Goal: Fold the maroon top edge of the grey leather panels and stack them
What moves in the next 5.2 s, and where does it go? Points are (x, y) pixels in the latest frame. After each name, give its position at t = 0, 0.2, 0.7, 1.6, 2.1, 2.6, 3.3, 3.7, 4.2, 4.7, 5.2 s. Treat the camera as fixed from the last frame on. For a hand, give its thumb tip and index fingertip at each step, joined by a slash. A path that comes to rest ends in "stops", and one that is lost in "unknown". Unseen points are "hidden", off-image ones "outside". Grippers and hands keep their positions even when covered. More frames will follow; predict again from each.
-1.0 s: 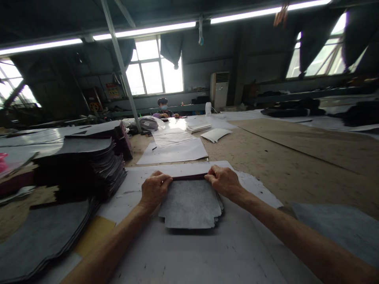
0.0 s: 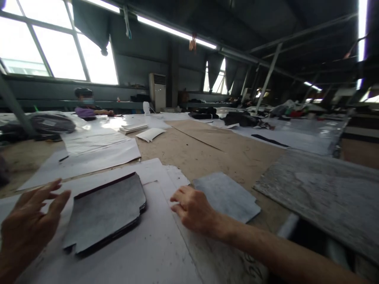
grey leather panel with maroon edge: (227, 196) (227, 196) (224, 196) (219, 201) (204, 231) outside outside outside outside outside outside
left hand: (65, 194)/(62, 178) (98, 202)/(98, 184) (214, 234)/(220, 219) (212, 210)/(211, 207) (214, 213)/(207, 197) (146, 237)/(142, 242) (124, 261)/(139, 253) (118, 273)/(138, 269) (116, 276)/(134, 280) (117, 277)/(140, 274) (116, 275)/(134, 275)
right hand: (172, 203)/(172, 201) (214, 215)/(216, 209) (211, 200)/(217, 205) (230, 194)/(231, 203) unknown

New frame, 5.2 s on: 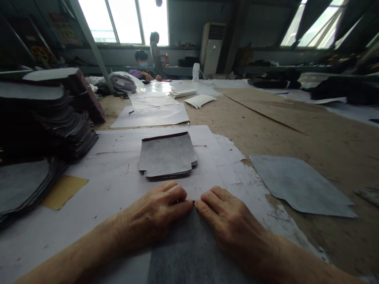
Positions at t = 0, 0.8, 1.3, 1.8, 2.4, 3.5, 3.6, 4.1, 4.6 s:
grey leather panel with maroon edge: (192, 248) (187, 250) (182, 242) (181, 237) (181, 238) (197, 252) (196, 254) (188, 246) (175, 202)
left hand: (178, 206)/(190, 213) (164, 210)/(177, 207) (149, 217)/(172, 207) (148, 242)/(166, 226) (149, 238)/(167, 223) (143, 236)/(162, 214) (150, 225)/(164, 203) (157, 233)/(156, 241) (141, 166)/(136, 177)
right hand: (208, 210)/(196, 212) (202, 212)/(182, 205) (188, 210)/(176, 212) (192, 211)/(162, 202) (193, 211)/(158, 203) (193, 202)/(188, 204) (191, 205)/(187, 210) (218, 222)/(221, 239) (198, 159)/(205, 166)

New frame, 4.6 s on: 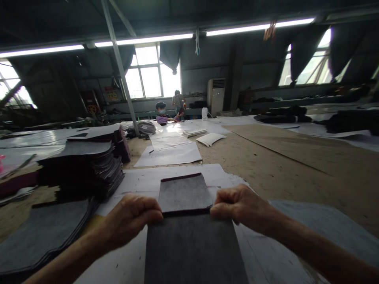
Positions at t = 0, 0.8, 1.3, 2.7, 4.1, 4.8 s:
grey leather panel with maroon edge: (192, 254) (186, 200) (183, 197) stops
grey leather panel with maroon edge: (332, 233) (332, 233) (332, 233) outside outside outside
left hand: (163, 211)/(157, 222) (171, 179)/(171, 169) (184, 192)/(188, 176) (196, 264)/(204, 262) (192, 268)/(211, 259) (192, 269)/(210, 261)
right hand: (211, 206)/(219, 214) (193, 175)/(196, 174) (269, 226)/(269, 227) unknown

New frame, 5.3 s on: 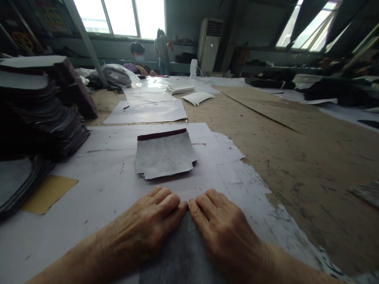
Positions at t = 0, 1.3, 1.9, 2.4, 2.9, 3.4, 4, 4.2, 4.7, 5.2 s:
grey leather panel with maroon edge: (184, 251) (175, 251) (177, 248) (194, 265) (201, 267) (200, 282) (200, 267) (198, 257) (198, 258) (180, 210)
left hand: (178, 219)/(190, 212) (136, 225)/(158, 213) (123, 247)/(150, 230) (122, 246)/(153, 231) (124, 244)/(153, 232) (149, 224)/(157, 220) (153, 229)/(148, 239) (148, 228)/(145, 238) (150, 224)/(150, 232) (132, 202)/(131, 206)
right hand: (201, 212)/(189, 213) (197, 215)/(170, 209) (194, 217)/(157, 211) (216, 204)/(187, 199) (221, 205)/(208, 204) (214, 211)/(211, 221) (231, 205)/(231, 214) (232, 203)/(235, 215) (235, 183)/(215, 193) (215, 178)/(220, 184)

